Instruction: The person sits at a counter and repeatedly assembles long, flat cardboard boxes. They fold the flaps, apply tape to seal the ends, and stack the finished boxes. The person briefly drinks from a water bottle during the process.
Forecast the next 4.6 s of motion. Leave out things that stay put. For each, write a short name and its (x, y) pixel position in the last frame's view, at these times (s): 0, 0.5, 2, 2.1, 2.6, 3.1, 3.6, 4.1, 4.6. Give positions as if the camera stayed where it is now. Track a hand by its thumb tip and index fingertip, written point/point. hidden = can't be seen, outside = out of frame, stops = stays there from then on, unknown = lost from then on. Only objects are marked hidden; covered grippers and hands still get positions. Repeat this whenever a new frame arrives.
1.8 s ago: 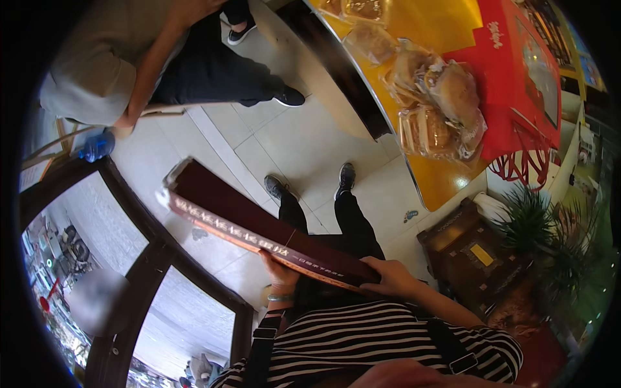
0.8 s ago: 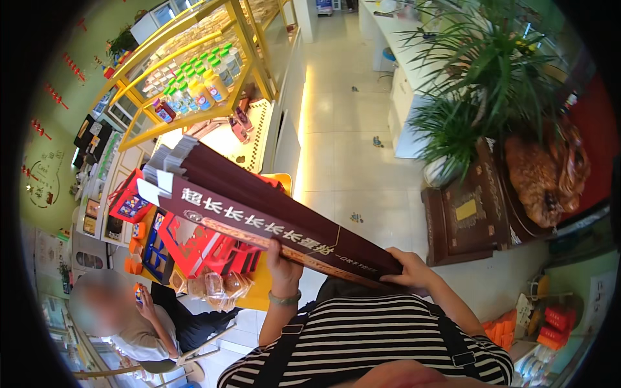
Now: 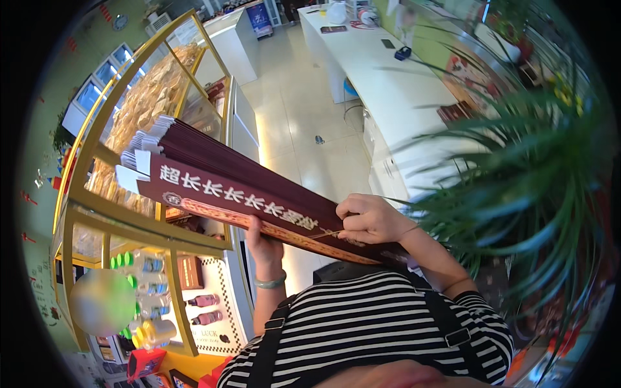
stack of long flat maroon boxes: (257, 199) (234, 107) (285, 17) (287, 17) (301, 28) (347, 55) (359, 62) (363, 58) (361, 58)
black smartphone: (388, 44) (388, 44) (388, 44) (388, 44) (388, 44) (388, 44) (388, 44) (384, 50) outside
left hand: (249, 219)/(254, 199) (189, 101)/(194, 98) (271, 6)/(276, 6) (271, 3)/(276, 4) (285, 6)/(292, 7) (342, 26)/(346, 35) (352, 47)/(354, 39) (347, 45)/(354, 38) (328, 22)/(335, 17)
right hand: (343, 238)/(353, 228) (343, 105)/(352, 103) (363, 84)/(363, 84) (358, 85)/(357, 85) (315, 29)/(334, 28) (334, 45)/(343, 53) (365, 50)/(379, 47) (375, 54)/(390, 54) outside

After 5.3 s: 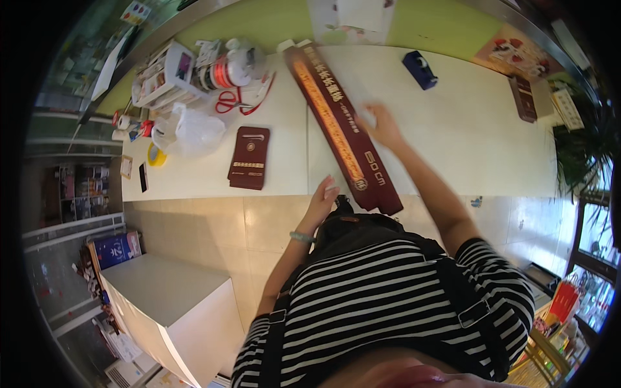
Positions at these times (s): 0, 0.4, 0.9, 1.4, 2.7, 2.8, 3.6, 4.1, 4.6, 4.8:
stack of long flat maroon boxes: (342, 126) (333, 124) (398, 171) (460, 160) (472, 165) stops
long maroon cardboard box: hidden hidden hidden hidden hidden hidden hidden hidden (480, 172) (434, 178)
blue stool: hidden hidden hidden hidden (388, 218) (390, 219) (376, 244) hidden hidden hidden
left hand: (336, 187)/(329, 174) (339, 156)/(346, 157) (381, 152)/(393, 154) (464, 152)/(459, 147) (341, 196)/(351, 168) (340, 196)/(352, 169) (342, 195)/(355, 168) (344, 187)/(358, 162) (412, 225)/(423, 193) (421, 227)/(435, 201)
right hand: (354, 119)/(368, 101) (359, 176)/(370, 170) (441, 248)/(456, 228) (454, 218)/(460, 213) (387, 182)/(386, 184) (388, 185)/(387, 187) (382, 244)/(383, 243) (468, 170)/(493, 163) (482, 188)/(488, 172) (433, 245)/(450, 214)

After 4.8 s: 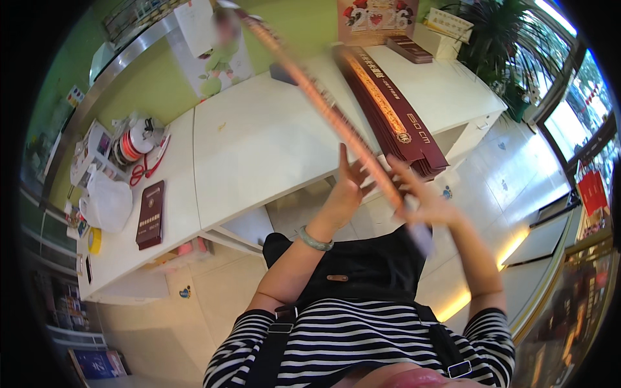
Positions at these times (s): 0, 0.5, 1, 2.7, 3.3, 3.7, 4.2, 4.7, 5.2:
long maroon cardboard box: (330, 116) (246, 208) (263, 242) (303, 202) (325, 230) (315, 224) (306, 223) (299, 224) (298, 233)
left hand: (342, 177)/(353, 147) (292, 241)/(244, 180) (296, 258)/(268, 218) (330, 238)/(238, 202) (338, 262)/(303, 227) (333, 244)/(297, 211) (330, 246)/(277, 209) (323, 241)/(281, 202) (319, 249)/(283, 209)
right hand: (395, 212)/(390, 159) (299, 256)/(278, 191) (295, 268)/(279, 216) (296, 243)/(288, 220) (345, 270)/(324, 211) (325, 259)/(328, 230) (316, 243)/(302, 225) (310, 237)/(297, 225) (313, 235)/(296, 226)

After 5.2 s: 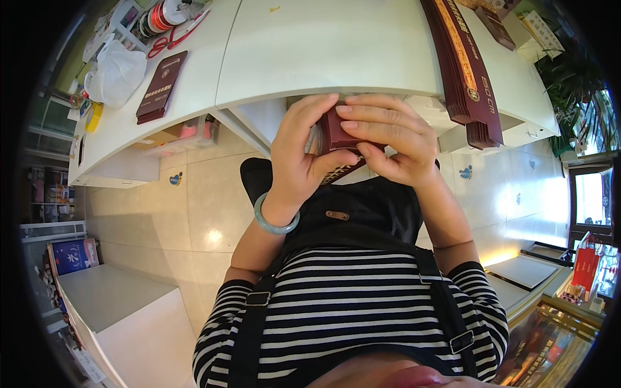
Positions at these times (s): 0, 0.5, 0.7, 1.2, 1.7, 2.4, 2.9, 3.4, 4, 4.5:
long maroon cardboard box: (342, 133) (349, 130) (350, 125) (337, 120) (291, 125) (301, 133) (306, 138) (331, 89) (351, 96) (395, 53)
blue tape dispenser: outside outside outside outside outside (372, 12) stops
left hand: (360, 162)/(332, 98) (370, 164)/(314, 80) (374, 154)/(325, 93) (362, 145)/(303, 90) (296, 143)/(280, 119) (306, 153)/(290, 125) (313, 161)/(294, 133) (337, 113)/(326, 84) (355, 124)/(349, 94) (372, 122)/(352, 48)
right hand: (358, 142)/(345, 122) (357, 142)/(343, 123) (358, 133)/(346, 114) (345, 142)/(332, 118) outside (378, 11)/(384, 17) (385, 25)/(384, 27) (363, 94)/(364, 61) (364, 110)/(362, 88) (478, 71)/(449, 42)

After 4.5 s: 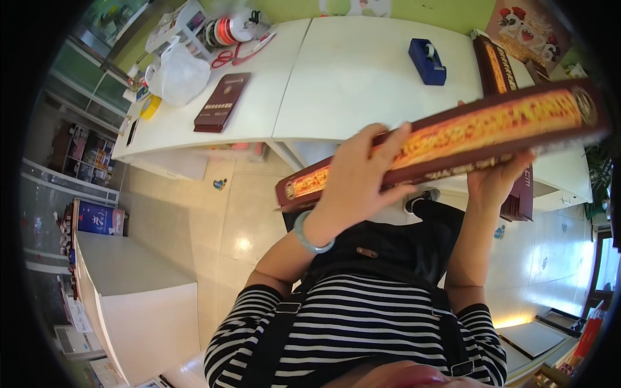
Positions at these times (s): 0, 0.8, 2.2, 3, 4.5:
long maroon cardboard box: (437, 145) (258, 100) stops
long maroon cardboard box: hidden (511, 127) (363, 187) (269, 164) (408, 193)
left hand: (410, 191)/(403, 121) (420, 138)/(419, 95) (376, 225)/(368, 163) (186, 144)/(209, 96) (401, 235)/(372, 163)
right hand: (515, 150)/(493, 114) (502, 149)/(505, 149) (362, 228)/(373, 166) (375, 220)/(380, 183) (406, 239)/(442, 176)

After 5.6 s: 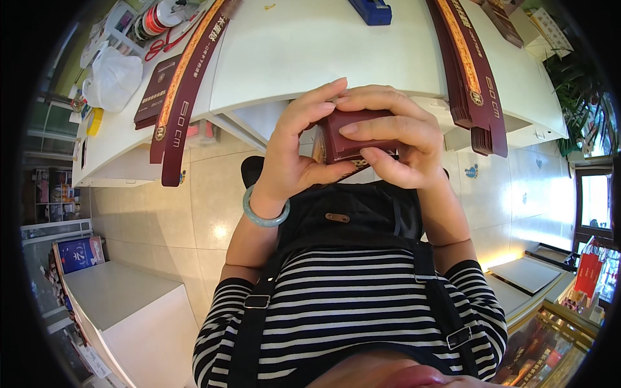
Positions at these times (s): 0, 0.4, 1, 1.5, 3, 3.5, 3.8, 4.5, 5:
long maroon cardboard box: (354, 136) (328, 122) (282, 110) (284, 123) (378, 117) (291, 41) (210, 67) (230, 49) (230, 49)
long maroon cardboard box: hidden hidden hidden hidden hidden hidden (469, 57) (482, 72) (265, 60)
left hand: (356, 173)/(333, 104) (335, 151)/(308, 102) (297, 136)/(274, 113) (302, 151)/(279, 126) (382, 169)/(369, 114) (283, 79)/(261, 35) (243, 48)/(223, 18) (403, 126)/(401, 82) (212, 47)/(250, 2)
right hand: (365, 152)/(348, 130) (339, 157)/(319, 128) outside/(399, 2) (376, 19)/(375, 21) (355, 147)/(366, 123) (439, 44)/(460, 37) (447, 72)/(461, 74) (467, 86)/(474, 82) (369, 180)/(364, 154)

